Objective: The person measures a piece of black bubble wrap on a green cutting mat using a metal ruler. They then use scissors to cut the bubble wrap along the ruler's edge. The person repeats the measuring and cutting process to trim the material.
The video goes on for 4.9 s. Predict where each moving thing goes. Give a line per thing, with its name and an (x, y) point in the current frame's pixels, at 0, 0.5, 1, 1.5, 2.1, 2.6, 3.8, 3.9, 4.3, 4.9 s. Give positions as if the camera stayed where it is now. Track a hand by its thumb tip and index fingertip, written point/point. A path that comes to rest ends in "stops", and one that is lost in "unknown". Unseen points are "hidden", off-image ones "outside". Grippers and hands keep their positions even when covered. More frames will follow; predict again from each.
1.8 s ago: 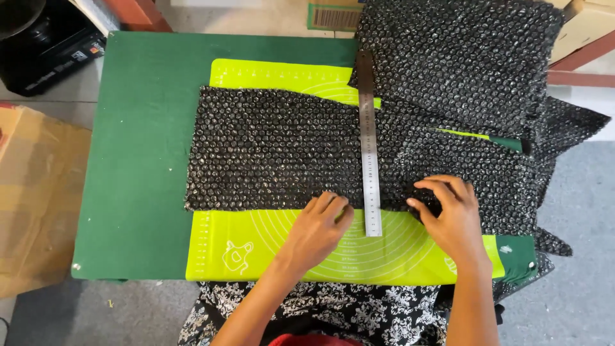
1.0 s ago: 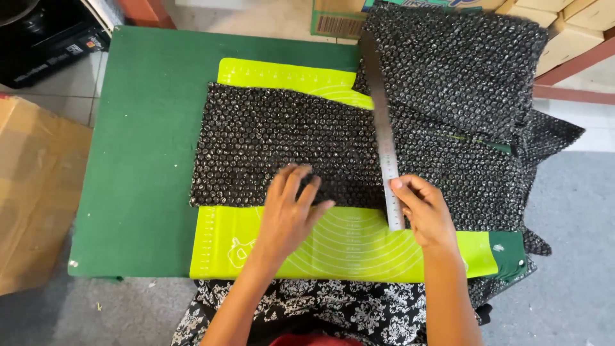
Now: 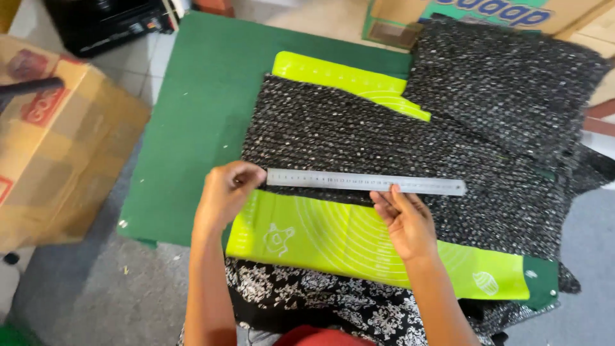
metal ruler: (357, 182) (334, 185) (339, 184) (387, 187) (391, 188) (391, 187) (385, 190) stops
long black bubble wrap sheet: (399, 165) (403, 160) (404, 163) (437, 160) stops
left hand: (262, 175)/(263, 173) (270, 169)/(250, 166) (279, 166)/(265, 165) (321, 172)/(311, 165) (330, 148)/(311, 106) (307, 163)/(309, 112) (303, 168)/(311, 125) stops
right hand: (395, 189)/(391, 189) (374, 200)/(363, 205) (469, 177)/(476, 177) (527, 177)/(532, 177) (390, 193)/(395, 176) (392, 179)/(388, 172) (377, 184)/(373, 180) stops

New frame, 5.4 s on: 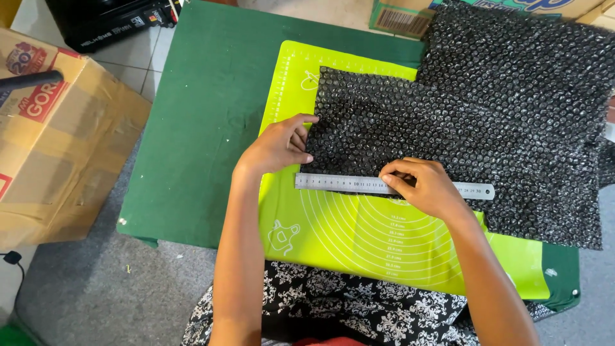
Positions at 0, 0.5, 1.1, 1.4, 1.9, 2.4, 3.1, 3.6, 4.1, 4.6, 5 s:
left hand: (308, 161)/(316, 120) (309, 178)/(317, 124) (311, 177)/(323, 117) (313, 176)/(324, 118) (312, 176)/(323, 119) (310, 178)/(322, 120) (311, 177)/(321, 120) (311, 179)/(321, 120) (327, 173)/(329, 118) (325, 191)/(325, 142) (322, 202)/(324, 150)
right hand: (385, 176)/(380, 176) (385, 177)/(380, 176) (467, 210)/(469, 185) (477, 206)/(474, 187) (478, 204)/(474, 188) (488, 197)/(482, 189) (480, 204)/(481, 193) (480, 199)/(483, 184) stops

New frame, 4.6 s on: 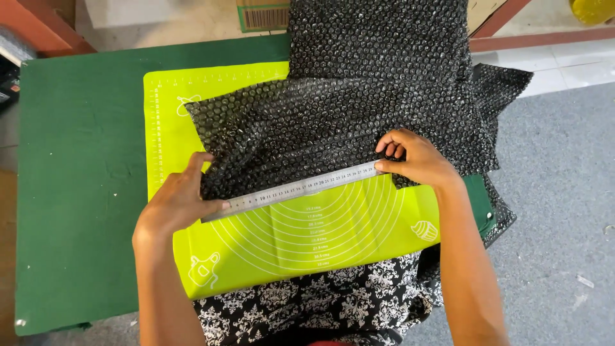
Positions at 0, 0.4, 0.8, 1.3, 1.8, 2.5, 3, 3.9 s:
metal ruler: (293, 190) (293, 192) (277, 189) (269, 187) (268, 189) (283, 115) (339, 94) (331, 106)
long black bubble wrap sheet: (346, 133) (345, 134) (335, 133) (328, 139) stops
left hand: (222, 212)/(209, 163) (224, 223)/(212, 171) (216, 209)/(208, 163) (206, 206)/(175, 161) (298, 194)/(291, 181) (285, 130)/(269, 122) (343, 70)/(332, 72) (354, 200)/(344, 165)
right hand: (377, 168)/(379, 153) (377, 167)/(378, 153) (369, 172)/(372, 165) (351, 180)/(355, 173) (356, 177)/(357, 167) (359, 173)/(362, 162) (354, 175)/(359, 164) (352, 176)/(358, 163)

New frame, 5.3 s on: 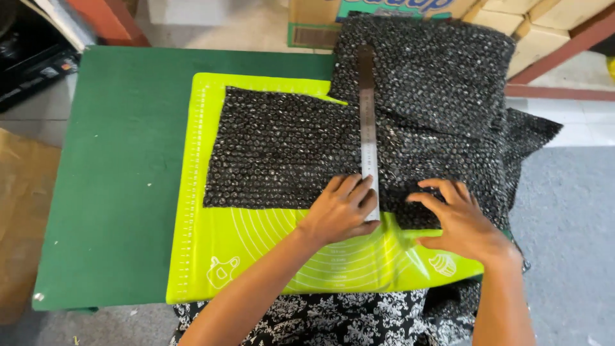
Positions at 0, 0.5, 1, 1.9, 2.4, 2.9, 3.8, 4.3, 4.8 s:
metal ruler: (368, 133) (376, 127) (369, 120) (372, 129) (370, 132) (370, 132) (337, 217) (333, 218) (320, 184)
long black bubble wrap sheet: (358, 160) (374, 165) (370, 163) (375, 163) (365, 164) (366, 165) (366, 193) (362, 192) (363, 188)
black-handled scissors: hidden hidden hidden hidden hidden hidden (345, 156) (347, 150) (461, 80)
left hand: (382, 224)/(370, 197) (394, 194)/(391, 182) (359, 187)/(367, 173) (395, 226)/(389, 203) (297, 131)/(274, 93) (303, 123)/(294, 98) (322, 213)/(320, 214) (317, 214)/(312, 217) (303, 189)/(301, 195)
right hand: (420, 243)/(410, 203) (416, 190)/(414, 175) (389, 219)/(395, 207) (383, 273)/(378, 254) (363, 155)/(381, 154) (375, 165)/(379, 172) (363, 233)/(359, 232) (364, 160)/(353, 137) (451, 124)/(469, 105)

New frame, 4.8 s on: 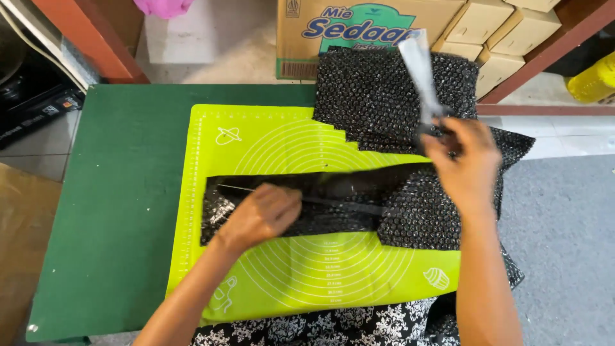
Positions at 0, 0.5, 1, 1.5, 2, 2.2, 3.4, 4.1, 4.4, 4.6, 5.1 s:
metal ruler: (312, 200) (314, 139) (310, 138) (301, 116) (326, 123) (334, 100) (346, 176) (411, 121) (399, 127) (360, 161) (308, 189)
long black bubble wrap sheet: (354, 204) (338, 192) (336, 191) (344, 190) (343, 187) (343, 180) (332, 177) stops
black-handled scissors: (430, 101) (402, 228) (426, 221) stops
left hand: (296, 205)/(295, 211) (268, 144)/(266, 137) (215, 145)/(186, 132) (200, 150)/(190, 141) (197, 138)/(190, 132) (201, 136)/(189, 129) (236, 194)/(238, 176) (334, 195)/(335, 198) (351, 230)/(348, 221) (302, 224)/(304, 211) (213, 202)/(209, 195)
right hand: (427, 139)/(440, 122) (426, 244)/(420, 220) (359, 142)/(352, 137) (345, 139)/(345, 131) (373, 157)/(378, 148) (372, 151)/(384, 143) (391, 219)/(405, 206) (411, 177)/(385, 205) (383, 171)/(359, 190) (415, 156)/(386, 153) (388, 178)/(387, 166)

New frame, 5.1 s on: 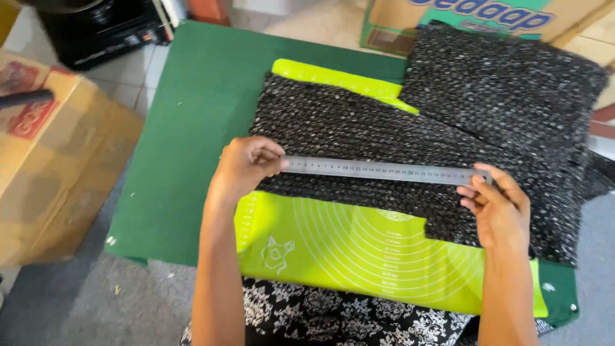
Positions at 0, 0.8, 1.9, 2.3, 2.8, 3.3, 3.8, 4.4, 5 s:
metal ruler: (384, 171) (345, 184) (335, 186) (334, 187) (333, 189) stops
left hand: (286, 163)/(283, 156) (246, 171)/(247, 171) (240, 175)/(238, 168) (240, 175)/(238, 169) (239, 177)/(237, 168) (241, 174)/(240, 168) (242, 174)/(241, 168) (243, 174)/(238, 160) (360, 198)/(370, 184)
right hand: (474, 179)/(476, 165) (435, 189)/(432, 180) (425, 193)/(421, 186) (423, 195)/(421, 185) (418, 201)/(426, 194) (426, 202)/(427, 196) (424, 202)/(428, 195) (418, 201)/(427, 193) (422, 216)/(430, 193)

